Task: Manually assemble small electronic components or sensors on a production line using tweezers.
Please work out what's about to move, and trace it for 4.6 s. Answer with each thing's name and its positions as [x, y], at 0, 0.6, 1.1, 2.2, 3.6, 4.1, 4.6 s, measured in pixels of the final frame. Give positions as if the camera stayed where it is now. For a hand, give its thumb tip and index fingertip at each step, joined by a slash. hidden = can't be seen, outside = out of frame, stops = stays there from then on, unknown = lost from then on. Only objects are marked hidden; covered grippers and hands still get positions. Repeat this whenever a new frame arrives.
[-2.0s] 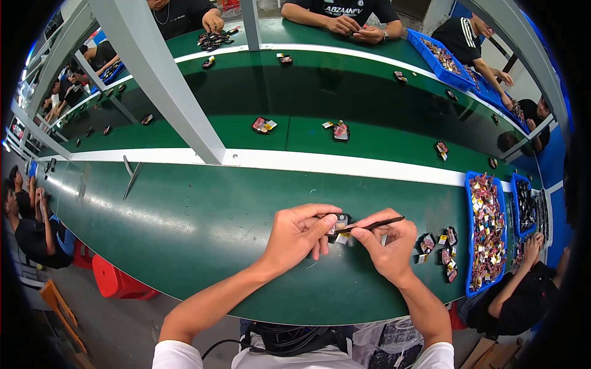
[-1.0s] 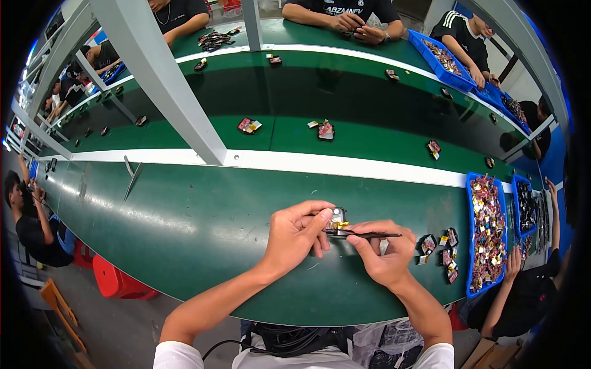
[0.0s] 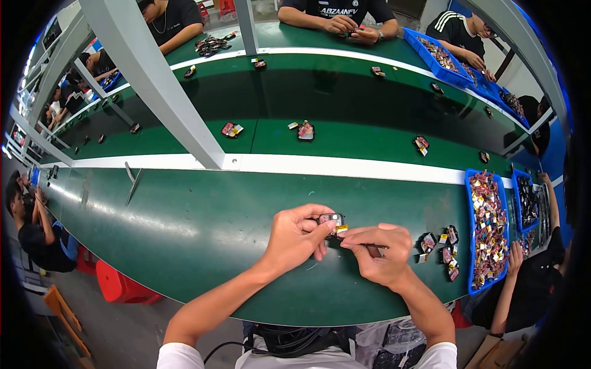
black tweezers: [364, 244] [387, 202] [382, 206] [375, 221] [367, 220] [375, 216] [373, 223]
small black electronic module with battery: [332, 225] [251, 124] stops
small black electronic module with battery: [306, 131] [306, 131] [298, 132] [328, 226] [325, 228] [340, 218] [342, 214]
left hand: [333, 223]/[334, 216] [339, 120]/[326, 115] [289, 125]/[276, 144] [321, 218]/[320, 219] [326, 226]/[326, 221] [331, 215]/[339, 211] [329, 212]/[339, 207]
right hand: [349, 240]/[351, 241] [374, 202]/[380, 197] [369, 206]/[373, 205] [363, 226]/[370, 220] [354, 227]/[360, 223] [360, 221]/[365, 217] [356, 225]/[363, 220]

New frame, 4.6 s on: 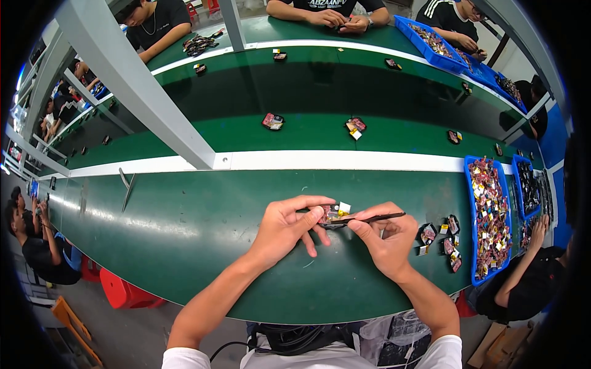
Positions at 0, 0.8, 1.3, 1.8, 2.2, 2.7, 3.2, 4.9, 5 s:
black tweezers: [369, 219] [369, 221] [370, 221] [366, 223] [366, 227] [361, 239] [357, 235] [371, 202] [371, 202]
small black electronic module with battery: [333, 216] [330, 212] [328, 214] [327, 214] [326, 214] [325, 213] [330, 212] [252, 112] [253, 112]
right hand: [352, 222]/[359, 215] [353, 222]/[360, 218] [353, 226]/[359, 222] [350, 225]/[357, 220] [349, 228]/[354, 226] [347, 232]/[346, 234] [350, 230]/[347, 231] [362, 204]/[366, 198] [362, 204]/[366, 198]

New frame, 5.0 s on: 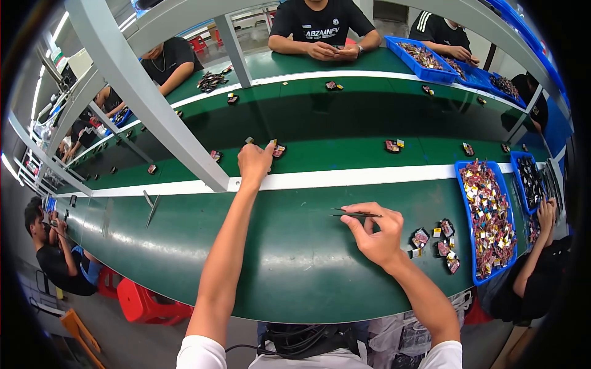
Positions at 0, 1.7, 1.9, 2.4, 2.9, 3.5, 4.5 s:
black tweezers: [357, 214] [352, 219] [352, 218] [351, 219] [354, 222] [352, 230] [351, 229]
small black electronic module with battery: [250, 142] [216, 152] stops
small black electronic module with battery: [278, 150] [318, 222] [317, 221] [317, 222] [316, 222] [313, 222] [306, 220]
left hand: [273, 147]/[267, 162] [316, 226]/[315, 216] stops
right hand: [349, 216]/[352, 211] [344, 223]/[346, 218] [344, 222]/[346, 219] [344, 223]/[345, 219] [343, 227]/[349, 221] [339, 232]/[345, 228] [338, 232]/[343, 226]

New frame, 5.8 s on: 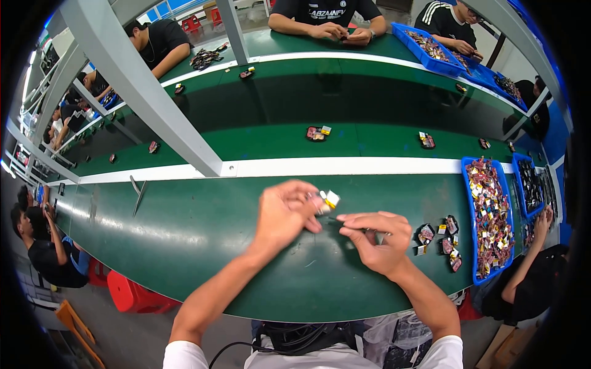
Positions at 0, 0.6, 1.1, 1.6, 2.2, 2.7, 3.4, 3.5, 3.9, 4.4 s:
black tweezers: [360, 226] [371, 208] [369, 205] [359, 215] [356, 218] [359, 213] [364, 214] stops
small black electronic module with battery: [323, 203] [273, 157] [241, 127] stops
small black electronic module with battery: [317, 134] [317, 134] [311, 161] [315, 215] [315, 214] [320, 213] [322, 213] [324, 215] [326, 218] [329, 221]
left hand: [318, 198]/[316, 194] [290, 122]/[283, 123] [301, 153]/[294, 156] [319, 210]/[314, 210] [321, 213]/[315, 211] [323, 215]/[317, 211] [321, 211]/[323, 206] [321, 211]/[326, 207] [321, 211]/[330, 208] [324, 217]/[333, 211]
right hand: [345, 229]/[349, 227] [356, 210]/[362, 204] [355, 210]/[361, 202] [348, 220]/[354, 212] [346, 222]/[352, 216] [352, 217]/[353, 212] [352, 218]/[356, 211] [352, 219]/[357, 212] [350, 222]/[355, 217] [349, 223]/[355, 217]

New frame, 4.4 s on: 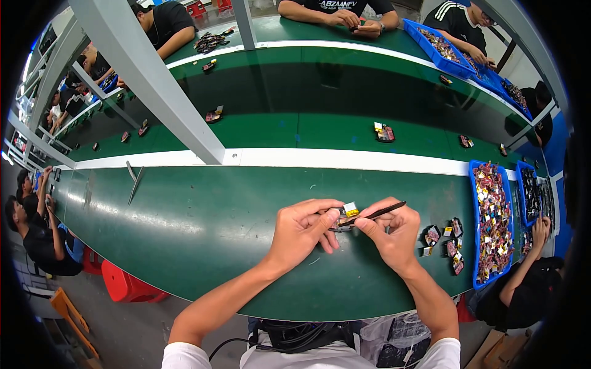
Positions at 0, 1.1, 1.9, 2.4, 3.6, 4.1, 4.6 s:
black tweezers: [372, 214] [369, 225] [369, 232] [380, 214] [376, 201] [375, 208] [368, 212]
small black electronic module with battery: [343, 217] [338, 214] [337, 217] [324, 194] [245, 118] stops
small black electronic module with battery: [384, 133] [384, 133] [384, 133] [384, 133] [330, 125] [329, 211] [332, 213]
left hand: [334, 211]/[342, 206] [329, 208]/[337, 202] [336, 214]/[339, 208] [322, 189]/[321, 184] [329, 120]/[317, 122] [323, 197]/[320, 198] [330, 205]/[330, 203]
right hand: [358, 220]/[365, 213] [354, 227]/[361, 221] [355, 231]/[356, 231] [362, 218]/[368, 214] [362, 204]/[367, 197] [359, 215]/[365, 206] [355, 217]/[360, 209]

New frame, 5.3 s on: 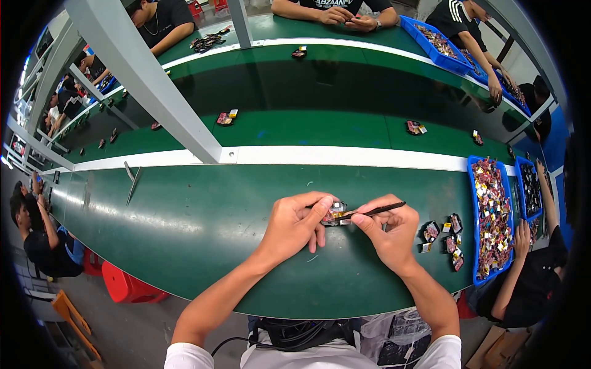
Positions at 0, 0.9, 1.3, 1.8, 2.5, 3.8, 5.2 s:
black tweezers: [370, 212] [370, 216] [369, 218] [365, 230] [353, 233] [360, 213] [368, 205]
small black electronic module with battery: [335, 213] [333, 211] [331, 210] [332, 212] [330, 212] [244, 118] [244, 118]
small black electronic module with battery: [416, 127] [416, 127] [416, 127] [416, 127] [416, 127] [362, 140] [332, 207]
left hand: [329, 200]/[336, 204] [330, 205]/[337, 199] [328, 204]/[334, 198] [329, 205]/[334, 201] [325, 205]/[327, 200] [337, 129]/[332, 134] [327, 203]/[328, 198]
right hand: [355, 215]/[360, 210] [353, 218]/[359, 213] [352, 219]/[359, 213] [348, 228]/[354, 227] [343, 228]/[345, 228] [348, 216]/[354, 211] [357, 207]/[361, 204]

